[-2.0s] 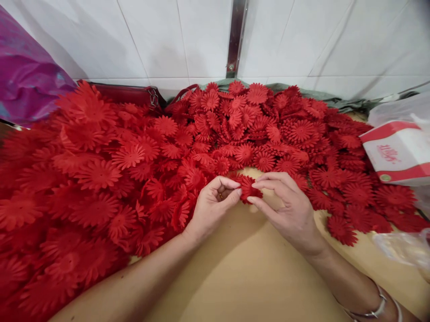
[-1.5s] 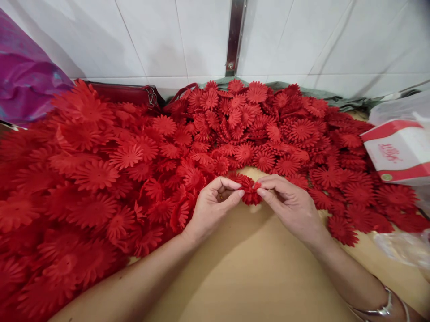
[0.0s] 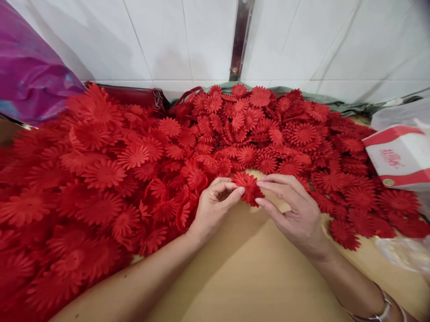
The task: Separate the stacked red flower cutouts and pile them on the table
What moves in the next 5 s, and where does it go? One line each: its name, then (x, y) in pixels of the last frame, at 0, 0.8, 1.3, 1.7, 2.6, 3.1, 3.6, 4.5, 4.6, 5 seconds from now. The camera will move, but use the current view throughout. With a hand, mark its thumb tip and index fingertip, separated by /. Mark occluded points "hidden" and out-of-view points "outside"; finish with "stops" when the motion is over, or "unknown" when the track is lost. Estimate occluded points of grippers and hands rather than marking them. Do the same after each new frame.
stack of red flower cutouts: (246, 186) (235, 175) (248, 185) (243, 181) (252, 191) (250, 190) (252, 190) (252, 195) (250, 191) (248, 191)
stack of red flower cutouts: hidden (272, 185) (260, 202) (276, 210) stops
left hand: (244, 189)/(243, 194) (235, 184)/(237, 179) (256, 202)/(256, 195) (237, 188)/(237, 180) (255, 203)/(247, 186) (249, 194)/(243, 182) (252, 197)/(245, 184) (250, 194)/(249, 197) (249, 193)/(244, 197) (255, 199)/(245, 204)
right hand: (258, 199)/(254, 186) (272, 182)/(275, 177) (258, 192)/(261, 187) (277, 180)/(273, 180) (262, 192)/(259, 192) (258, 196)/(257, 187) (258, 195)/(258, 198) (268, 187)/(257, 191) (261, 196)/(255, 187) (255, 195)/(255, 192)

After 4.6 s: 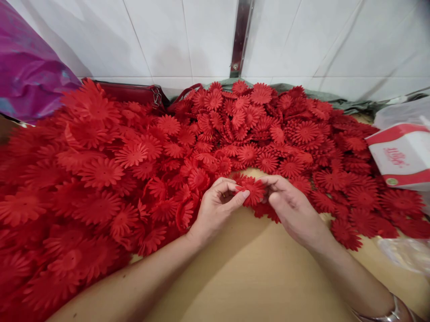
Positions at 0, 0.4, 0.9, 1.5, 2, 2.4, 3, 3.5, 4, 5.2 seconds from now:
stack of red flower cutouts: (251, 191) (249, 191) (250, 189) (243, 184) (249, 191) (252, 188) (249, 188) (248, 189) (250, 190) (242, 181)
left hand: (249, 192)/(245, 197) (255, 198)/(245, 204) (249, 192)/(244, 195) (243, 185)/(236, 190) (256, 201)/(252, 199) (251, 194)/(253, 195) (248, 190)/(248, 195) (248, 191)/(247, 199) (251, 194)/(247, 198) (231, 184)/(233, 178)
right hand: (262, 195)/(255, 186) (256, 195)/(256, 191) (280, 178)/(282, 181) (276, 184)/(271, 169) (259, 195)/(255, 195) (262, 192)/(260, 193) (257, 196)/(250, 187) (255, 197)/(249, 189) (255, 197)/(250, 189) (288, 182)/(280, 174)

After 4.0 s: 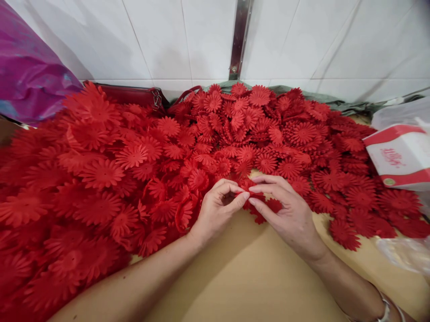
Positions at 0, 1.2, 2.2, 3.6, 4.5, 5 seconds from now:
stack of red flower cutouts: (249, 191) (241, 181) hidden hidden hidden hidden
stack of red flower cutouts: (274, 207) (274, 207) (251, 190) (270, 175) (248, 188) (281, 173)
left hand: (250, 194)/(246, 199) (230, 184)/(232, 179) (250, 199)/(239, 175) (235, 185)/(234, 177) (251, 196)/(235, 189) (246, 191)/(240, 181)
right hand: (254, 198)/(248, 190) (287, 183)/(278, 174) (259, 196)/(262, 177) (291, 172)/(270, 176) (255, 200)/(252, 188) (283, 180)/(287, 173)

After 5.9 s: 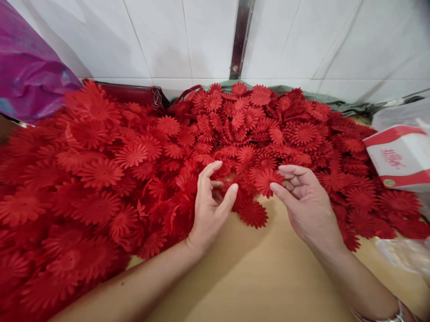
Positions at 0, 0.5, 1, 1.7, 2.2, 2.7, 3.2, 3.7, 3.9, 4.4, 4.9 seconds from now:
stack of red flower cutouts: (267, 181) (251, 188) (247, 192) (265, 179) (250, 190) (257, 185) (298, 164) (280, 204) (283, 211) (256, 184) (256, 188)
left hand: (236, 187)/(224, 167) (246, 196)/(244, 199) (253, 201)/(241, 204) (240, 190)/(238, 180) (247, 192)/(246, 198) (254, 198)/(259, 197) (233, 179)/(235, 191) (241, 186)/(233, 187) (236, 184)/(232, 194) (236, 190)/(233, 202) (251, 217)/(252, 203)
right hand: (272, 184)/(281, 171) (256, 199)/(265, 180) (255, 200)/(253, 196) (272, 182)/(279, 181) (263, 192)/(262, 184) (259, 190)/(263, 176) (299, 168)/(307, 161) (281, 190)/(277, 186) (290, 183)/(273, 189) (260, 190)/(258, 202) (265, 189)/(261, 204)

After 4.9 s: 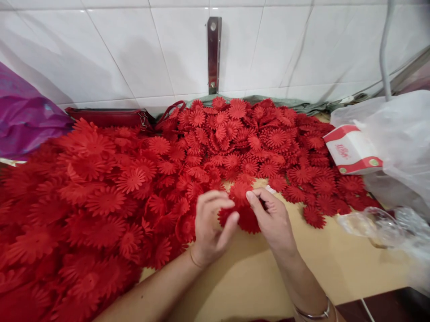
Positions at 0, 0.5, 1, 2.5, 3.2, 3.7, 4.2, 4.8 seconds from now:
stack of red flower cutouts: (241, 192) (277, 206) (256, 204) (246, 190) (279, 182) (265, 184) (251, 188) (251, 188)
red flower cutout: (249, 221) (235, 204) (237, 194) hidden hidden hidden hidden hidden
left hand: (238, 218)/(237, 207) (272, 259)/(271, 222) (237, 202)/(233, 200) (249, 188)/(242, 195) (241, 185)/(242, 188) (238, 187)/(233, 178) (248, 189)/(247, 189) (255, 192)/(252, 188)
right hand: (248, 193)/(247, 205) (286, 185)/(269, 185) (260, 201)/(262, 189) (250, 191)/(251, 187) (282, 182)/(284, 183) (271, 183)/(278, 180) (257, 188)/(263, 183) (254, 189)/(254, 185)

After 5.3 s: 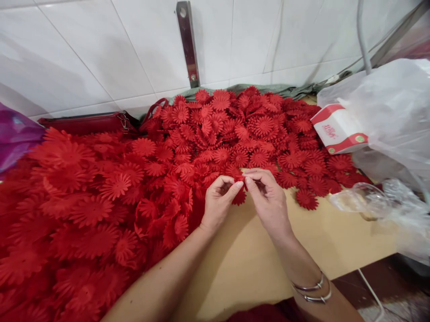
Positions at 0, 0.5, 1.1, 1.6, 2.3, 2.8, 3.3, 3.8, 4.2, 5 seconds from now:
stack of red flower cutouts: (240, 182) (234, 174) (237, 177) (238, 180) (241, 175) (232, 178) (260, 170) (243, 174) (244, 177) (235, 178)
left hand: (244, 183)/(237, 186) (239, 180)/(229, 172) (240, 180)/(235, 186) (242, 182)/(241, 185) (235, 178)/(239, 179) (237, 179)/(233, 185) (236, 178)/(228, 181) (223, 177)/(218, 163) (227, 176)/(221, 165) (241, 180)/(235, 186)
right hand: (248, 179)/(244, 180) (269, 169)/(266, 169) (252, 177)/(247, 173) (249, 178)/(247, 177) (250, 178)/(249, 174) (244, 180)/(244, 173) (261, 172)/(261, 174) (249, 177)/(250, 172) (247, 180)/(253, 171) (245, 181)/(248, 171)

